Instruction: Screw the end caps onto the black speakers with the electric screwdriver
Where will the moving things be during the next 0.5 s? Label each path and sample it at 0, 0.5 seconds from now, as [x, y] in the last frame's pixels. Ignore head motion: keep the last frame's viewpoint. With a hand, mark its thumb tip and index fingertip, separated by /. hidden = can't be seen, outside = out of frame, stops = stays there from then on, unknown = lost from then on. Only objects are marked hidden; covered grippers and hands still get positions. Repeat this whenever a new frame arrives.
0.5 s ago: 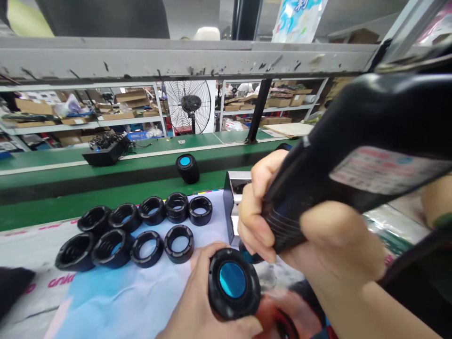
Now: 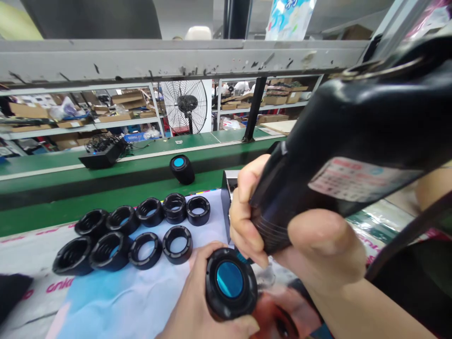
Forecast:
left hand: [246, 324]/[233, 253] [248, 324]/[220, 247]

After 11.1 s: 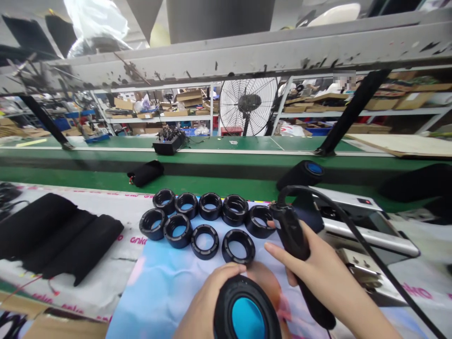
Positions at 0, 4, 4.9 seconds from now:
black speaker with blue end: [246, 313] [287, 320] [335, 328]
left hand: outside/[236, 271] outside/[272, 270] outside/[310, 273]

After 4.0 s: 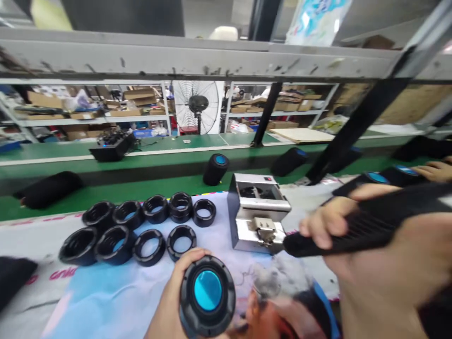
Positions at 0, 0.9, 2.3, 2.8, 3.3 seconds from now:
black electric screwdriver: [371, 219] [422, 187] hidden hidden [312, 194]
black speaker with blue end: [207, 295] [242, 284] [241, 283] [241, 281] [236, 283]
left hand: [231, 334]/[202, 255] [262, 330]/[231, 247] [260, 330]/[234, 244] [267, 336]/[235, 245] outside/[224, 246]

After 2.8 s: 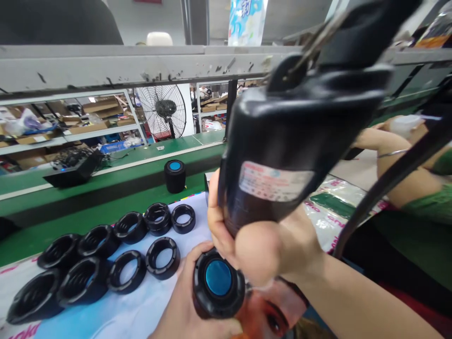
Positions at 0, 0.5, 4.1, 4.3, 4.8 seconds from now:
black electric screwdriver: hidden [257, 185] hidden [308, 173] [260, 192]
left hand: [244, 330]/[212, 246] outside/[205, 249] [245, 307]/[205, 234] [241, 314]/[203, 238] [246, 320]/[203, 243]

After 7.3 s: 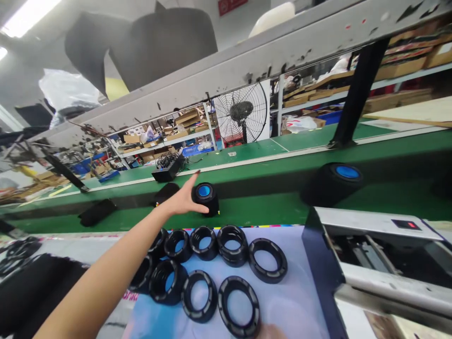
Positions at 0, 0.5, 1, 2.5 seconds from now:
black speaker with blue end: [205, 198] [151, 230] outside hidden
left hand: [204, 197]/[199, 177] [152, 270]/[125, 204] outside unknown

